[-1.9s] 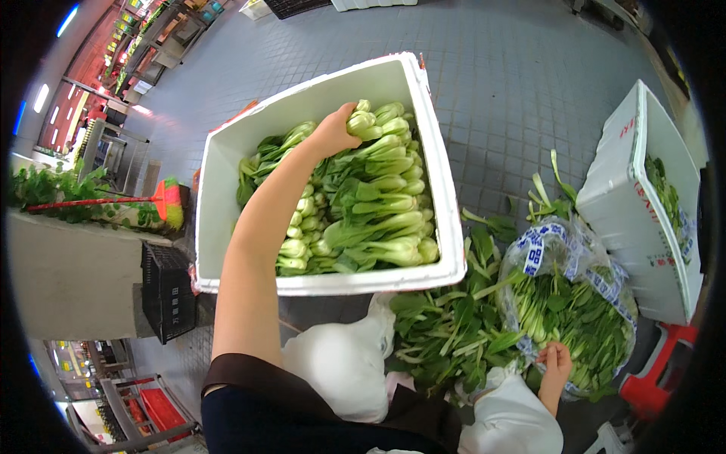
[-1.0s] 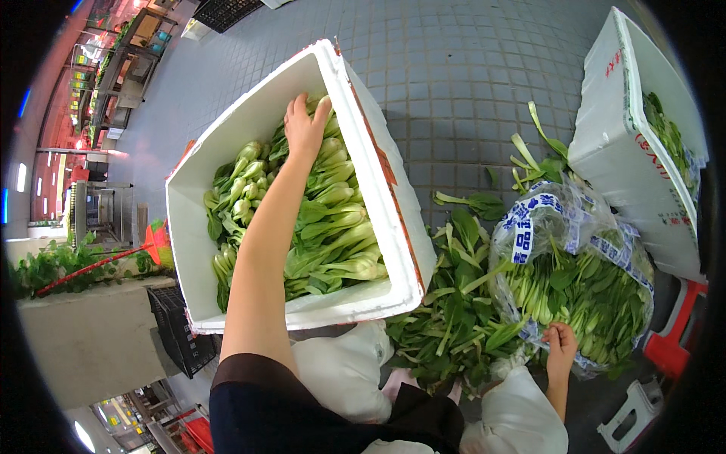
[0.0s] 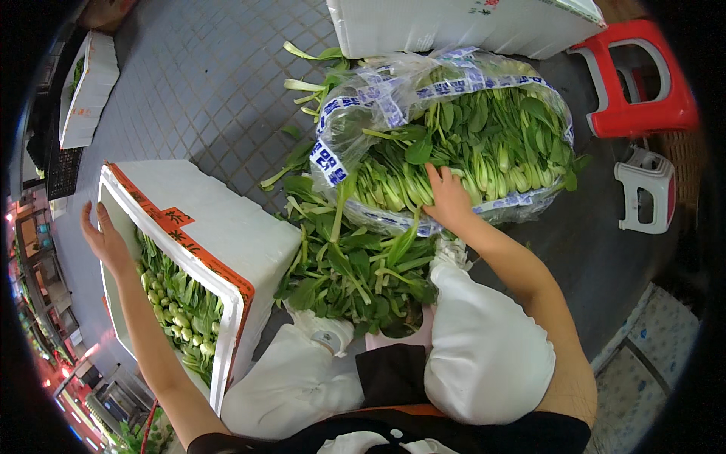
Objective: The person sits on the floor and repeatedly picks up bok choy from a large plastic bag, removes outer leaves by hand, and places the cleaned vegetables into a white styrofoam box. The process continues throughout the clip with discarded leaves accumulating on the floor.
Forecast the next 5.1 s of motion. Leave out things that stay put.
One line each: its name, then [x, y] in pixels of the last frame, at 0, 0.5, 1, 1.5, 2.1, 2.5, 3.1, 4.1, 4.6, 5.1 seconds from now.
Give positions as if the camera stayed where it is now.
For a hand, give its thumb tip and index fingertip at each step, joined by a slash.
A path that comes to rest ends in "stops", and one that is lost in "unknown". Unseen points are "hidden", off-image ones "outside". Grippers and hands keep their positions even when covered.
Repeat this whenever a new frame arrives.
bunch of bok choy: hidden [408, 165] [385, 171] [316, 125] [375, 163] [377, 167] [328, 132] [401, 213] [388, 187] [393, 189]
left hand: [98, 206]/[88, 202] [417, 177]/[421, 137] [405, 177]/[402, 159] [334, 118]/[330, 105] [389, 159]/[392, 149] [397, 174]/[395, 158] [353, 130]/[348, 126] [412, 225]/[409, 195] [404, 190]/[396, 178] [401, 191]/[395, 180]
right hand: [429, 207]/[428, 166] [435, 155]/[439, 133] [429, 163]/[425, 140] [417, 196]/[424, 179] [413, 179]/[408, 168] [406, 172]/[405, 150] [412, 201]/[410, 177] [440, 201]/[427, 210] [411, 203]/[415, 182] [417, 207]/[424, 171]

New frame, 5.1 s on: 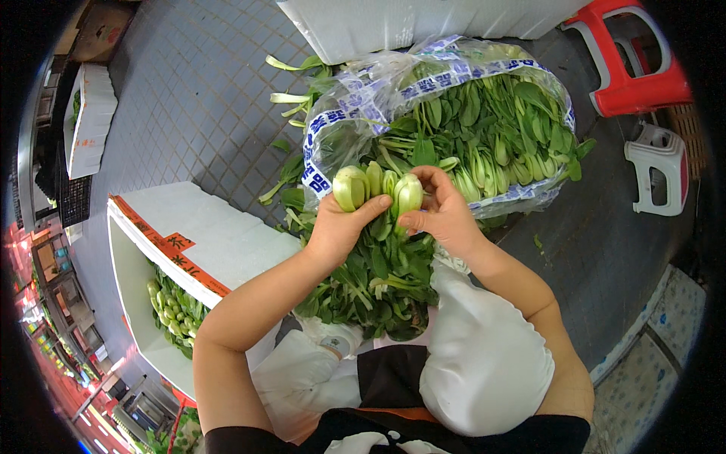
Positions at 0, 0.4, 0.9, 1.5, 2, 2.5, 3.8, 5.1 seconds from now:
bunch of bok choy: [377, 200] [342, 183] [295, 146] [401, 222] [166, 203] [166, 351] [145, 321] hidden
left hand: [385, 201]/[380, 189] [366, 194]/[359, 161] [315, 146]/[314, 131] [392, 248]/[396, 199] [167, 215]/[168, 176] [172, 351]/[154, 350] [171, 358]/[152, 330] [358, 206]/[349, 198]
right hand: [401, 217]/[408, 177] [441, 159]/[436, 136] [446, 182]/[443, 179] [429, 207]/[415, 219] [423, 243]/[416, 226] [409, 232]/[407, 221] [430, 201]/[435, 199] [361, 191]/[369, 189]

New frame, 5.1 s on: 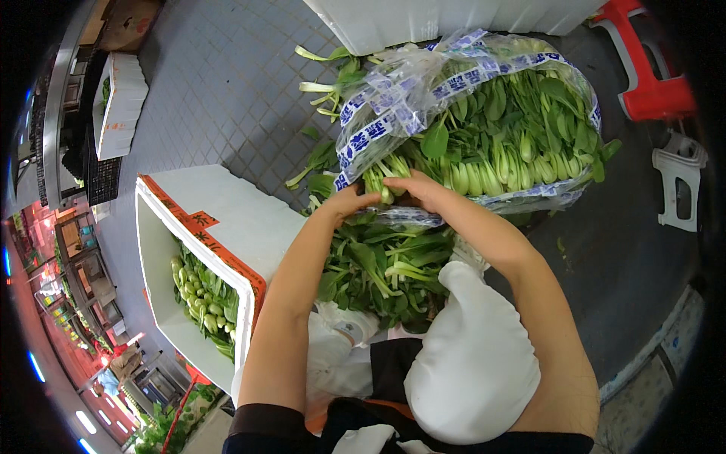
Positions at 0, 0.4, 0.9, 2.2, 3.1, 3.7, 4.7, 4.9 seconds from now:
clear plastic bag with blue print: [467, 125] [467, 125] [458, 123] [450, 124] stops
bunch of bok choy: [386, 179] [412, 165] [442, 150] [374, 239] [379, 263] [391, 273] [366, 269] [355, 276]
left hand: [379, 196]/[371, 188] [412, 161]/[418, 177] [335, 103]/[331, 102] [371, 238]/[373, 222] [370, 261]/[368, 252] [375, 260]/[378, 250] [377, 261]/[379, 245] [370, 270]/[373, 260]
right hand: [382, 182]/[391, 180] [417, 167]/[416, 155] [467, 171]/[471, 143] [395, 221]/[386, 202] [376, 255]/[368, 241] [391, 273]/[381, 262] [381, 253]/[381, 244] [381, 261]/[383, 255]

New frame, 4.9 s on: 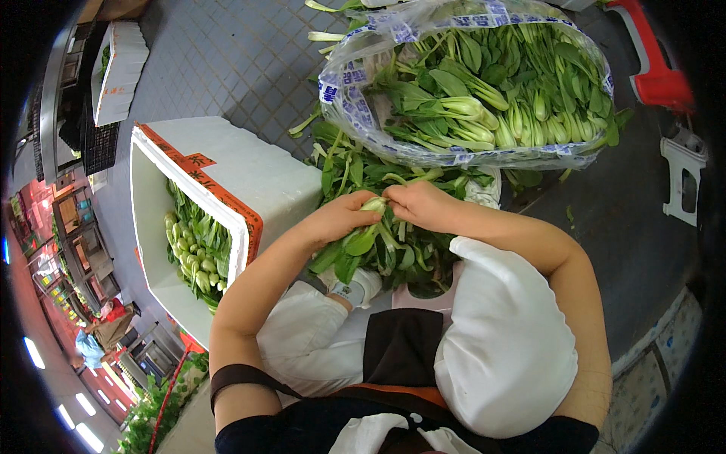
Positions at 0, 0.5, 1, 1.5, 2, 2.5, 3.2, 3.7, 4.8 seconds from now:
bunch of bok choy: [363, 224] [363, 197] [370, 179] [409, 126] [388, 155] [356, 191] [353, 185] [338, 152] [345, 145]
left hand: [380, 216]/[384, 207] [377, 178]/[385, 157] [368, 142]/[392, 138] [421, 137]/[420, 113] [403, 175]/[386, 142] [372, 208]/[374, 175] [367, 184]/[341, 158] [326, 137]/[328, 136] [337, 129]/[335, 123]
right hand: [392, 208]/[394, 203] [443, 129]/[444, 98] [461, 116]/[467, 94] [448, 102]/[447, 107] [415, 152]/[405, 130] [410, 177]/[402, 154] [420, 197]/[417, 177] [364, 129]/[361, 117] [345, 125]/[352, 124]

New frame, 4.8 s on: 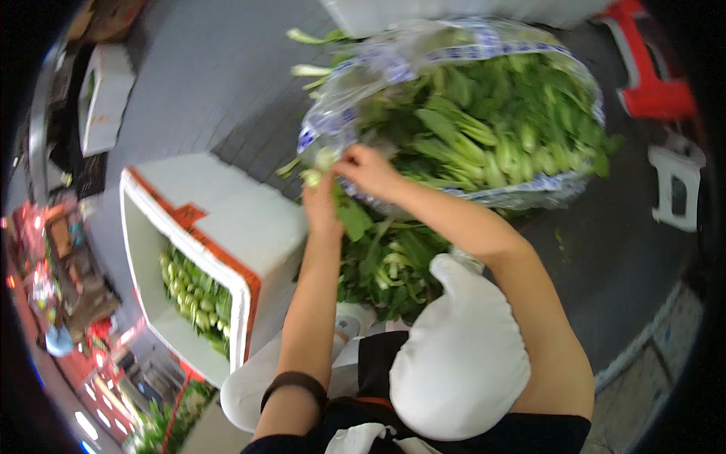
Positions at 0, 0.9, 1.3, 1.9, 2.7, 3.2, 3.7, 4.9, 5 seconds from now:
bunch of bok choy: [334, 187] [329, 180] [348, 175] [324, 111] [341, 129] [368, 139] [354, 136] [320, 270] [313, 263]
left hand: [326, 171]/[323, 164] [322, 167]/[310, 153] [340, 154]/[335, 150] [316, 89]/[287, 84] [333, 108]/[333, 106] [367, 112]/[362, 109] [350, 110]/[350, 110] [329, 280]/[339, 243] [327, 276]/[334, 233]
right hand: [333, 168]/[340, 166] [556, 196]/[559, 190] [379, 159]/[367, 143] [396, 66]/[391, 55] [388, 91]/[387, 85] [379, 112]/[379, 106] [372, 121]/[373, 116] [373, 239]/[368, 232] [383, 217]/[380, 173]

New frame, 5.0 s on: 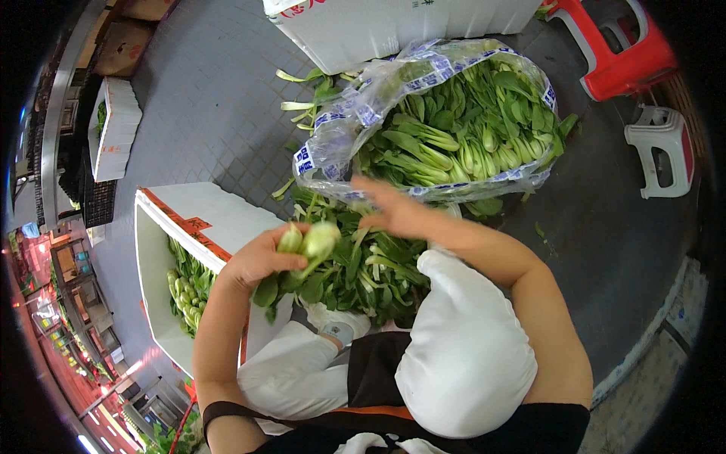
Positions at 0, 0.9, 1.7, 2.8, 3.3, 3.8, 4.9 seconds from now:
bunch of bok choy: [297, 255] [369, 193] [343, 200] [210, 310] [166, 352] [181, 247] [172, 258]
left hand: [308, 264]/[316, 232] [376, 215]/[369, 185] [343, 195]/[325, 174] [139, 331]/[149, 233] [139, 346]/[139, 318] [187, 250]/[170, 231] [176, 252]/[150, 229]
right hand: [360, 220]/[354, 183] [396, 158]/[386, 168] [358, 206]/[362, 184] [197, 281]/[177, 225] [162, 348]/[121, 307] [372, 117]/[355, 76] [447, 141]/[445, 120]

